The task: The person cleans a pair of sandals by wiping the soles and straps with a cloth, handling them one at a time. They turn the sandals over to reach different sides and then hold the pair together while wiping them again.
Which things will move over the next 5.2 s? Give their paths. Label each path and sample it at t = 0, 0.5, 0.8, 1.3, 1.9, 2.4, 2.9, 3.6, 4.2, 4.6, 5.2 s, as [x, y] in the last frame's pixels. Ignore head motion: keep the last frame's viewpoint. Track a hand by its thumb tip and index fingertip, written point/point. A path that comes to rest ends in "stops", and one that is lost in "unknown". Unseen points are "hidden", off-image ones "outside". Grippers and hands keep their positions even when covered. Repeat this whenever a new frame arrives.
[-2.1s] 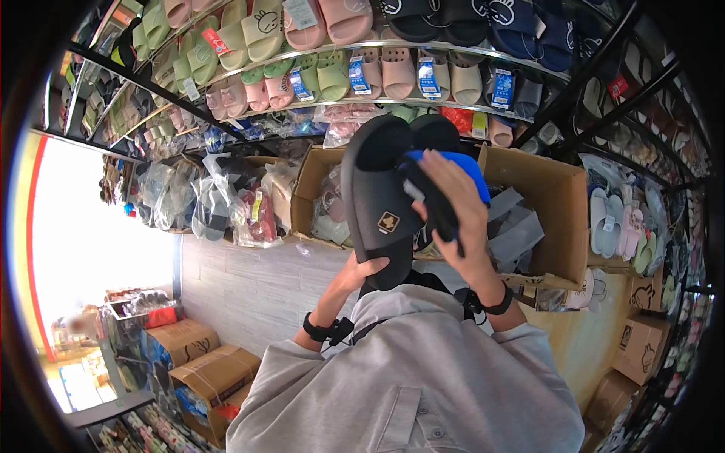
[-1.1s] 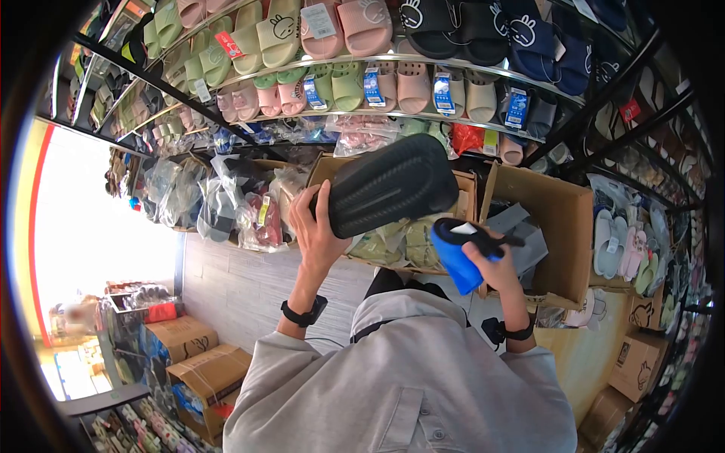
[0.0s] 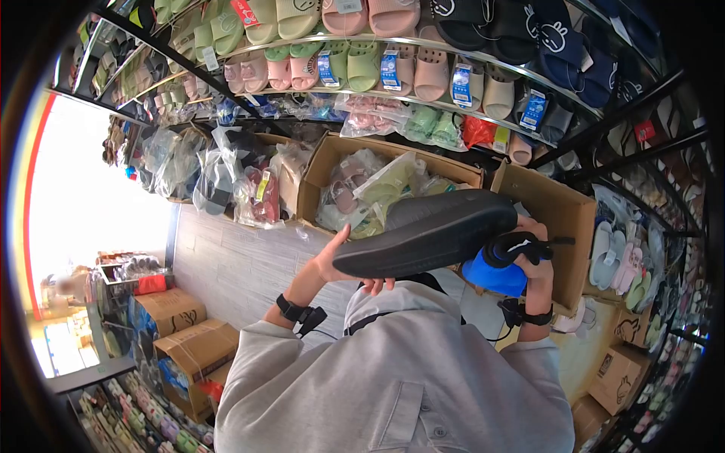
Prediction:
left hand: [341, 219]/[393, 259] [370, 289]/[360, 230] [375, 270]/[353, 208] [354, 258]/[330, 194] [327, 245]/[313, 185] [311, 239]/[300, 180] [310, 237]/[293, 178] [313, 236]/[297, 178] [309, 233]/[291, 174] [303, 235]/[302, 181] [296, 237]/[321, 204]
right hand: [512, 263]/[497, 240] [514, 208]/[495, 181] [505, 200]/[516, 188] [405, 201]/[399, 164] [328, 234]/[308, 213] [311, 228]/[293, 205] [324, 213]/[304, 184] [325, 228]/[308, 204] [330, 204]/[326, 169] [324, 205]/[313, 176] [316, 211]/[301, 184]

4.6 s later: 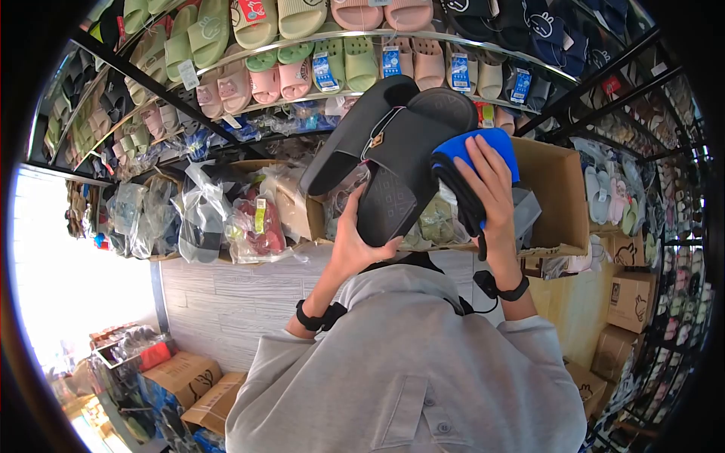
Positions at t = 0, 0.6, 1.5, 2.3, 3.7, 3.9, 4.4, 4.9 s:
left hand: [397, 241]/[371, 184] [394, 244]/[393, 206] [392, 256]/[402, 213] [387, 280]/[399, 221] [412, 259]/[396, 208] [416, 259]/[397, 201] [417, 261]/[400, 205] [411, 253]/[394, 207]
right hand: [456, 194]/[445, 165] [439, 204]/[420, 178] [459, 178]/[444, 147] [499, 134]/[496, 126] [456, 196]/[437, 168] [464, 188]/[455, 154] [456, 213]/[442, 190] [441, 227]/[422, 206]

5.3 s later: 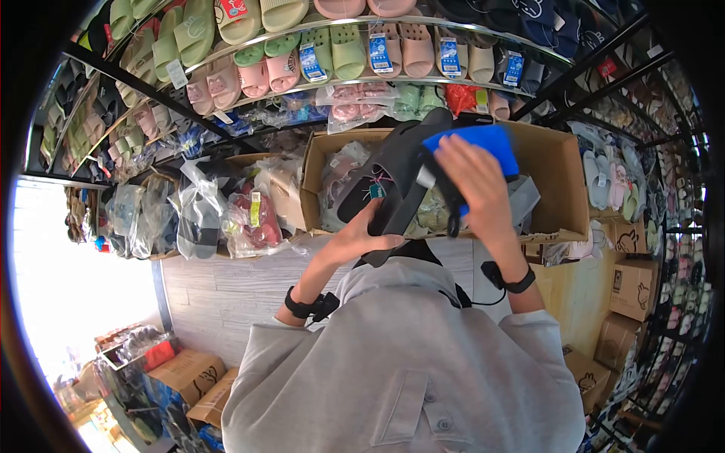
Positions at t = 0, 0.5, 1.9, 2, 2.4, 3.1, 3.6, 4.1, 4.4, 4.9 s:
left hand: [400, 240]/[387, 201] [422, 257]/[399, 206] [434, 265]/[407, 205] [432, 263]/[406, 205] [448, 264]/[426, 208] [466, 259]/[447, 197] [465, 256]/[443, 194] [470, 271]/[443, 210] [468, 273]/[440, 216] [471, 281]/[438, 217]
right hand: [456, 180]/[442, 151] [472, 179]/[469, 148] [517, 170]/[530, 141] [506, 187]/[515, 155] [532, 180]/[544, 149] [536, 216]/[534, 186] [534, 205]/[530, 174] [518, 215]/[515, 188] [499, 251]/[482, 241] [519, 237]/[507, 219]

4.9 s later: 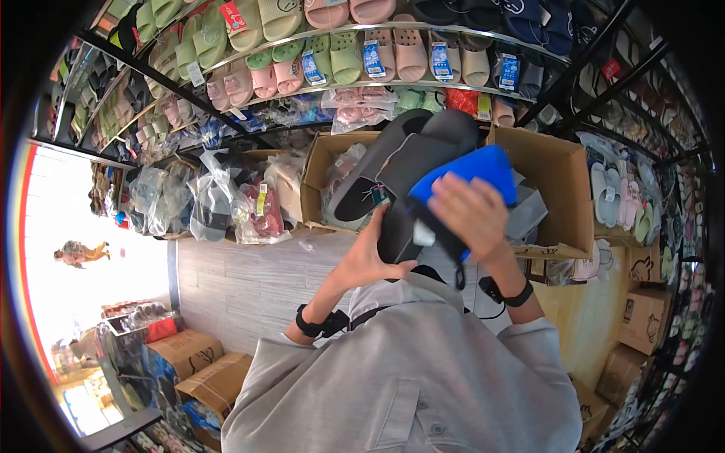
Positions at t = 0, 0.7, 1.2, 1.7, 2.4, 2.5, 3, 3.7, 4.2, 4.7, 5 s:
left hand: [413, 268]/[389, 204] [367, 259]/[408, 224] [384, 254]/[363, 192] [397, 252]/[361, 185] [388, 245]/[368, 190] [389, 249]/[376, 196] [398, 260]/[381, 206] [339, 232]/[358, 214] [377, 263]/[384, 230] [359, 243]/[359, 205] [375, 222]/[382, 186]
right hand: [452, 221]/[434, 199] [458, 172]/[465, 156] [441, 193]/[443, 178] [434, 208]/[434, 184] [490, 182]/[467, 168] [476, 181]/[458, 167] [465, 177]/[453, 173] [478, 175]/[466, 172] [454, 170]/[447, 175] [471, 114]/[480, 114] [410, 177]/[395, 156]

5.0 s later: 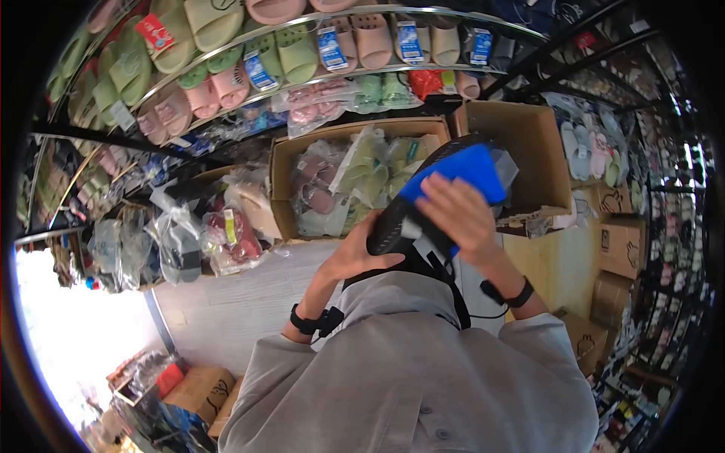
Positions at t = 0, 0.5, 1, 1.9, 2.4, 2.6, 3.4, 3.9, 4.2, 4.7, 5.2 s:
left hand: [401, 261]/[388, 210] [387, 268]/[391, 216] [380, 272]/[361, 205] [346, 284]/[332, 227] [346, 284]/[331, 229] [349, 274]/[334, 217] [350, 280]/[341, 217] [338, 276]/[337, 214] [336, 285]/[334, 221] [346, 282]/[346, 220] [342, 284]/[349, 220]
right hand: [442, 218]/[423, 196] [465, 202]/[473, 170] [438, 195]/[441, 163] [393, 210]/[384, 176] [393, 185]/[385, 145] [372, 244]/[352, 217] [436, 161]/[453, 124] [395, 189]/[395, 145] [386, 240]/[364, 210] [420, 190]/[430, 144] [415, 218]/[425, 179]

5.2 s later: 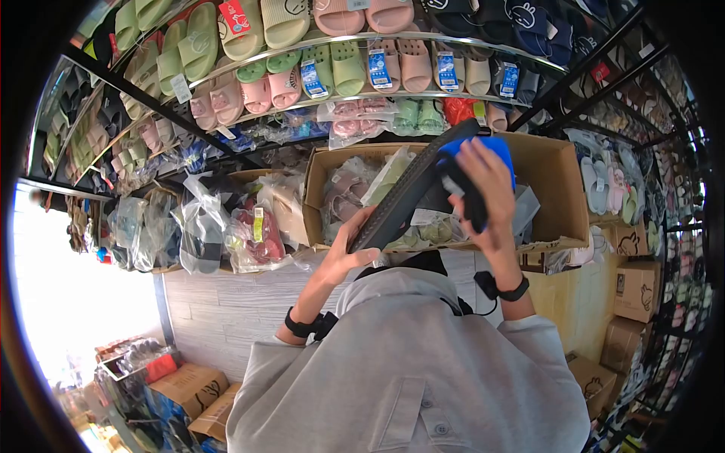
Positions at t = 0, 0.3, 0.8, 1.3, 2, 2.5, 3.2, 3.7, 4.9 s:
left hand: [375, 254]/[385, 206] [376, 254]/[378, 207] [367, 251]/[380, 203] [373, 253]/[383, 207] [371, 254]/[363, 203] [374, 262]/[373, 213] [392, 247]/[386, 202] [387, 249]/[384, 205] [390, 251]/[383, 212]
right hand: [449, 191]/[459, 155] [441, 209]/[433, 181] [446, 181]/[452, 144] [439, 178]/[444, 142] [411, 230]/[396, 206] [426, 217]/[415, 191] [415, 237]/[410, 205] [412, 246]/[400, 218] [409, 230]/[409, 195]

